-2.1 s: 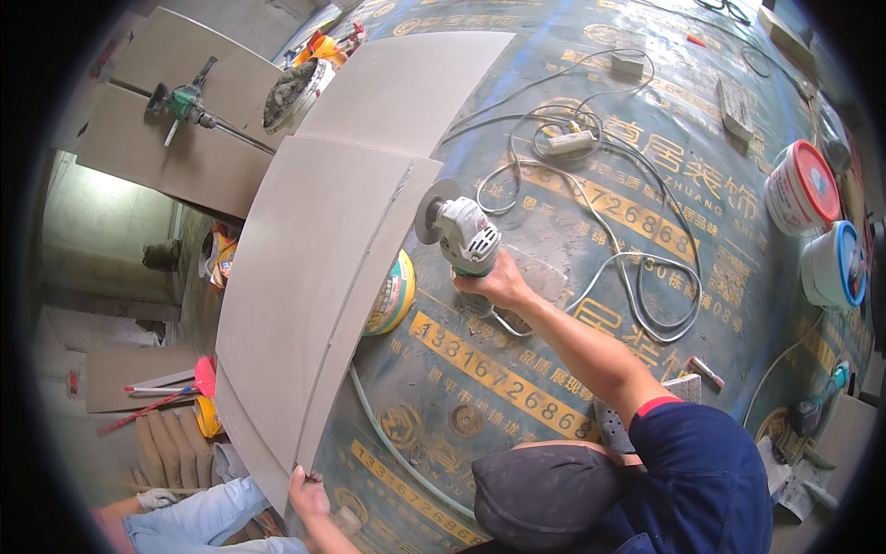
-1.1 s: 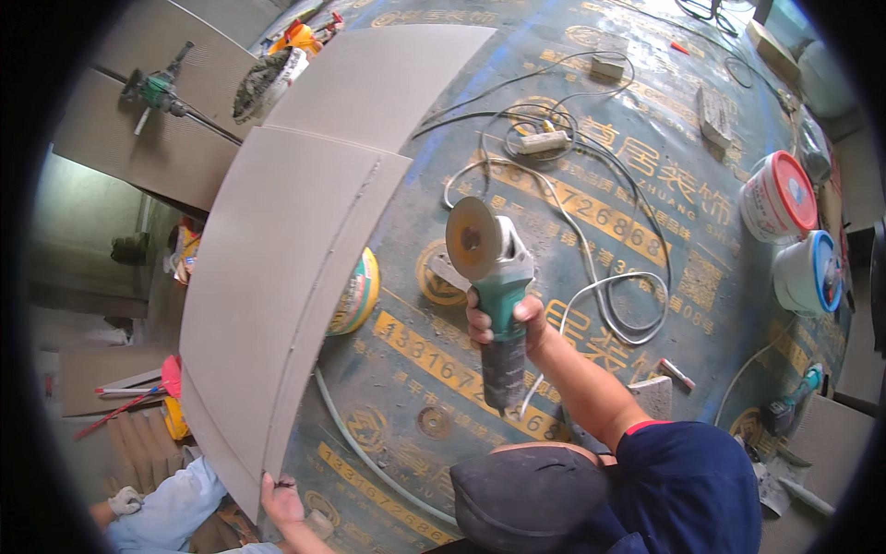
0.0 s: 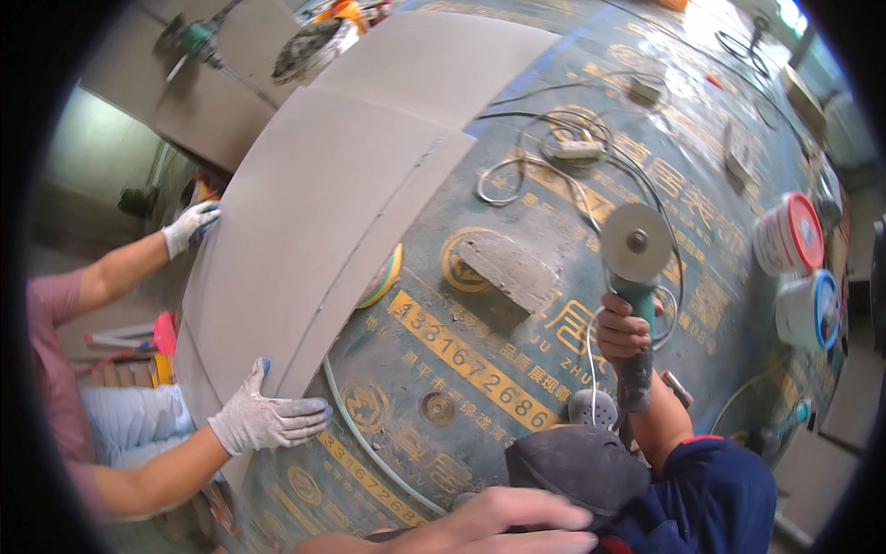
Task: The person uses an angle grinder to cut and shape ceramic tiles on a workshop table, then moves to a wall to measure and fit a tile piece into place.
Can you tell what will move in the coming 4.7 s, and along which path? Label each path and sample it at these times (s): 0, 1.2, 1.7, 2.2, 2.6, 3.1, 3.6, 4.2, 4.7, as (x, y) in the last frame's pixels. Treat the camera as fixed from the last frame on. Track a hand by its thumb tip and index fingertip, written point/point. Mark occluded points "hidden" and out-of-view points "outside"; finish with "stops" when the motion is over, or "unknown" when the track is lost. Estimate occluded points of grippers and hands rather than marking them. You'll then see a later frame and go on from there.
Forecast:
green and silver angle grinder: (634, 294) (621, 300) (635, 301) (603, 312) (491, 365) (405, 443) (380, 467) (378, 493) (364, 495)
left hand: outside/(573, 545) (351, 508)/(341, 473) (344, 491)/(329, 462) (261, 483)/(266, 481) (267, 488)/(264, 484) (275, 524)/(275, 518) outside outside/(388, 547) (381, 524)/(388, 507)
right hand: (663, 306)/(634, 311) (650, 317)/(623, 326) (665, 319)/(631, 322) (603, 345)/(576, 308) (485, 390)/(482, 349) (418, 433)/(385, 423) (399, 456)/(363, 451) (407, 504)/(374, 476) (392, 517)/(364, 478)

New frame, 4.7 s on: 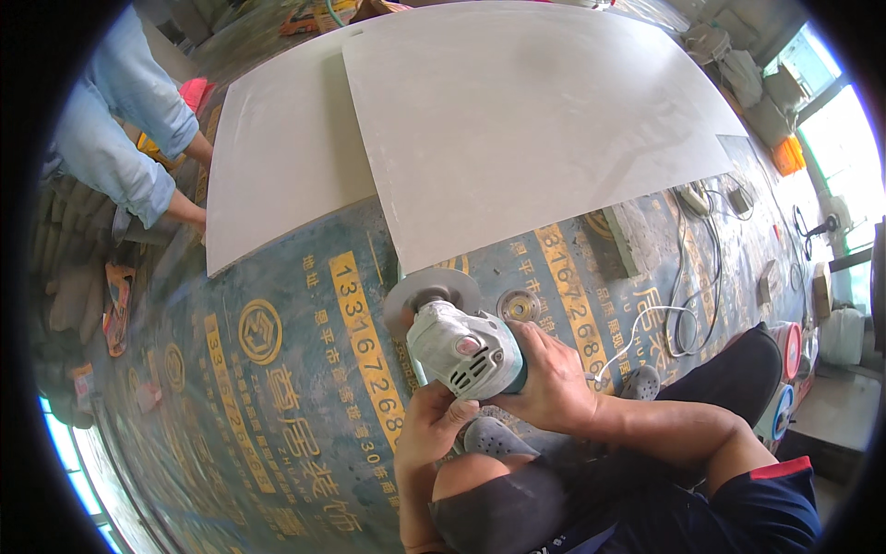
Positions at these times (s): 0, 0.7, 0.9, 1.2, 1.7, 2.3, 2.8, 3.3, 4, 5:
green and silver angle grinder: (471, 352) (475, 343) (486, 339) (519, 328) (572, 301) (648, 271) (688, 246) (712, 224) (688, 226) (676, 211)
left hand: (475, 403)/(477, 384) (476, 392)/(477, 377) (490, 390)/(491, 374) (506, 397)/(508, 390) (371, 304)/(388, 324) (401, 255)/(379, 244) (366, 265)/(354, 248) (364, 262)/(333, 246) (346, 271)/(329, 259) (343, 265)/(321, 253)
right hand: (490, 396)/(502, 323) (493, 389)/(513, 324) (500, 390)/(525, 324) (522, 381)/(551, 320) (570, 356)/(594, 305) (643, 314)/(653, 282) (683, 280)/(685, 252) (705, 250)/(702, 236) (671, 246)/(668, 230) (662, 229)/(658, 210)

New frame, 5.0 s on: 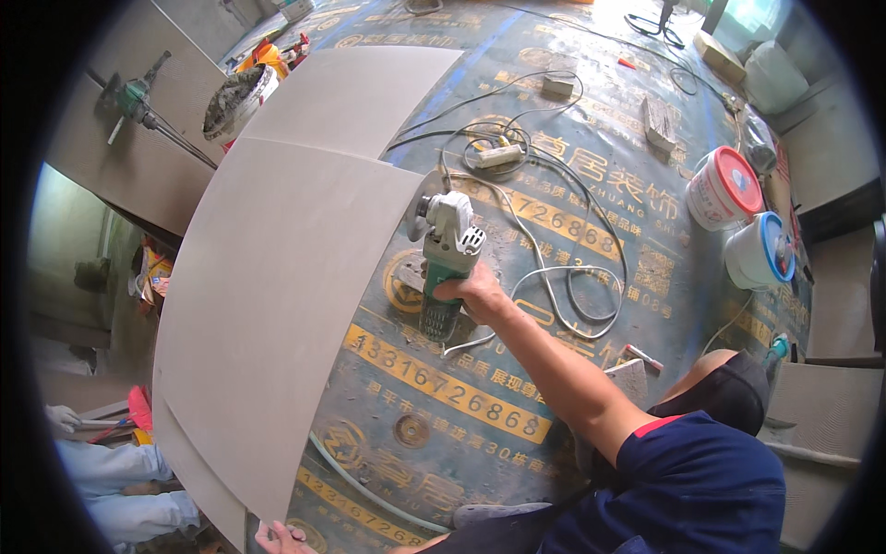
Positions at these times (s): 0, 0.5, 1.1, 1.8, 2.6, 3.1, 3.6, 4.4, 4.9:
green and silver angle grinder: (448, 247) (425, 280) (404, 358) (378, 421) (354, 474) (386, 417) (452, 397) (468, 380) (486, 369)
large beige ceramic tile: (273, 291) (273, 291) (273, 291) (273, 291) (273, 291) (273, 291) (257, 307) (254, 344) (244, 335)
left hand: (276, 521)/(266, 518) (271, 524)/(263, 519) (278, 513)/(271, 511) outside/(281, 545) outside (300, 541)/(311, 538) (285, 506)/(273, 491) (265, 489)/(276, 494) (248, 453)/(259, 461)
right hand: (442, 291)/(432, 264) (421, 330)/(416, 295) (402, 395)/(393, 358) (382, 449)/(371, 413) (366, 486)/(348, 458) (385, 456)/(383, 421) (439, 428)/(425, 368) (457, 413)/(445, 355) (473, 403)/(459, 348)

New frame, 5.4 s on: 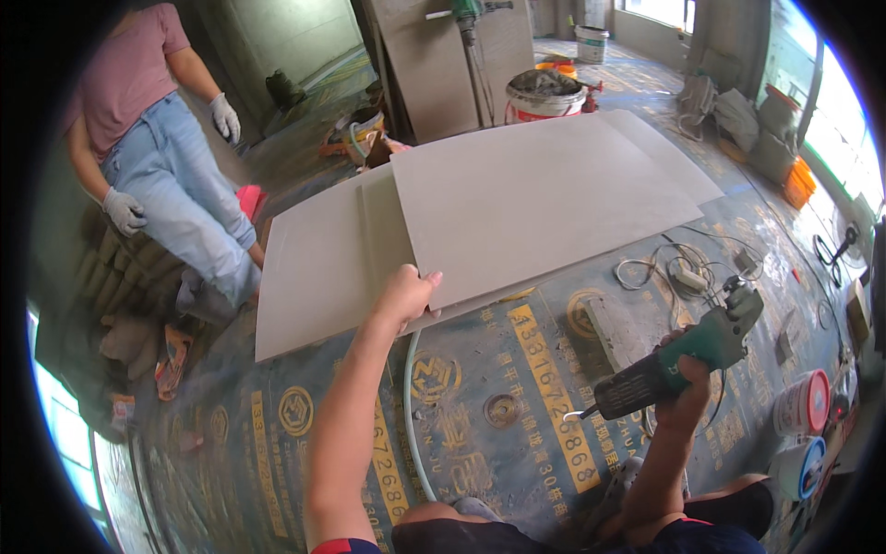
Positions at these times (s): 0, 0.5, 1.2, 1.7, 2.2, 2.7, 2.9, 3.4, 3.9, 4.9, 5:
green and silver angle grinder: (692, 355) (681, 346) (677, 341) (658, 327) (658, 334) (676, 331) (683, 333) (683, 335) (673, 334) (713, 341) (729, 349)
large beige ceramic tile: (390, 235) (390, 235) (407, 262) (414, 272) (401, 275) (423, 301) (491, 295) (512, 287) (539, 239) (624, 233) (626, 228)
left hand: (437, 277)/(426, 291) (364, 306)/(359, 338) (409, 337)/(411, 347) (401, 327)/(413, 341) (401, 331)/(412, 342) (409, 336)/(420, 341) (400, 337)/(420, 348) (391, 331)/(414, 341) (403, 309)/(423, 317) (555, 352)/(564, 350) (573, 355)/(581, 348)
right hand: (685, 362)/(687, 327) (679, 349)/(681, 313) (678, 349)/(677, 311) (653, 335)/(654, 301) (653, 335)/(659, 303) (670, 330)/(675, 304) (679, 330)/(683, 307) (677, 337)/(683, 311) (664, 340)/(670, 314) (705, 349)/(712, 315) (723, 359)/(730, 327)

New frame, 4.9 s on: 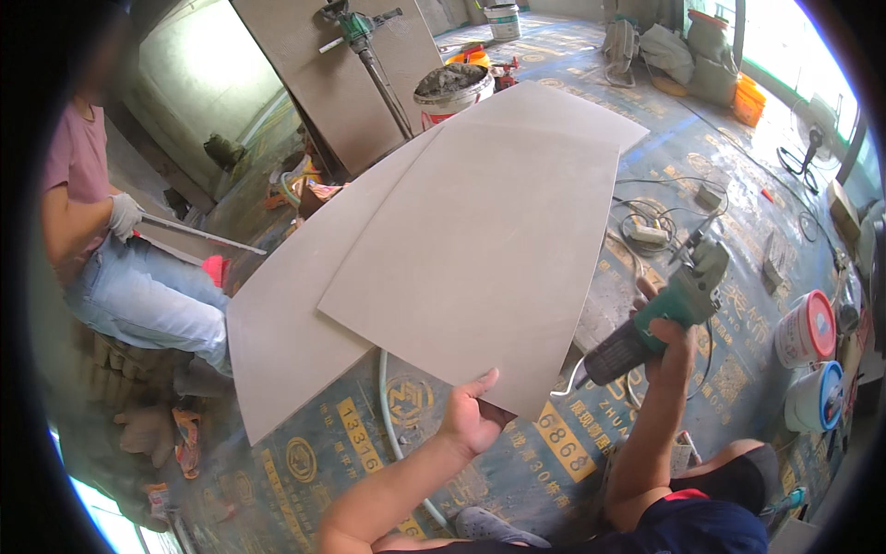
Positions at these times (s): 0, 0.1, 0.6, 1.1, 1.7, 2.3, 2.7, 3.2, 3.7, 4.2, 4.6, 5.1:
green and silver angle grinder: (667, 313) (690, 317) (724, 350) (716, 364) (700, 402) (641, 385) (530, 387) (497, 378) (523, 372) (587, 355) (638, 342) (686, 327)
large beige ceramic tile: (485, 249) (485, 246) (537, 217) (540, 216) (529, 207) (550, 218) (551, 220) (553, 213) (549, 220) (555, 226) (554, 222) (561, 217)
left hand: (488, 366)/(505, 358) (508, 366)/(521, 352) (652, 299)/(649, 283) (444, 321)/(464, 301) (452, 294)/(479, 290) (443, 307)/(491, 299) (439, 293)/(470, 284) (440, 297)/(475, 285) (436, 298)/(463, 284) (457, 307)/(467, 285) (458, 314)/(462, 287) (459, 322)/(454, 285)
right hand: (658, 326)/(662, 283) (682, 332)/(689, 290) (717, 364)/(727, 324) (708, 374)/(720, 338) (693, 409)/(708, 368) (600, 418)/(615, 393) (521, 428)/(547, 396) (495, 422)/(523, 390) (515, 414)/(543, 389) (573, 396)/(599, 372) (619, 380)/(640, 357) (664, 358)/(676, 342)

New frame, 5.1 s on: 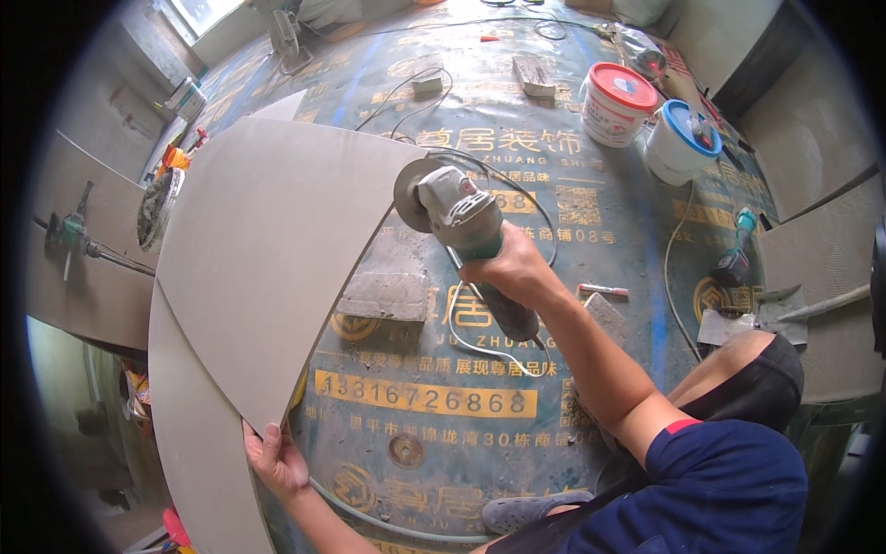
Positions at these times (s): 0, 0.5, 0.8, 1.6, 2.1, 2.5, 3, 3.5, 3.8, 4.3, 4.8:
green and silver angle grinder: (464, 222) (453, 233) (422, 294) (353, 413) (346, 418) (351, 406) (348, 409) (355, 399) (345, 414) (359, 387) (367, 370)
left hand: (273, 426)/(250, 395) (273, 430)/(252, 397) (263, 431)/(258, 399) (216, 416)/(208, 387) (237, 388)/(222, 361) stops
right hand: (468, 272)/(471, 242) (461, 285)/(461, 251) (439, 342)/(436, 297) (370, 447)/(359, 398) (351, 445)/(342, 397) (352, 436)/(347, 389) (351, 437)/(346, 388) (357, 432)/(352, 388) (353, 440)/(345, 392) (361, 420)/(357, 372) (370, 407)/(364, 363)

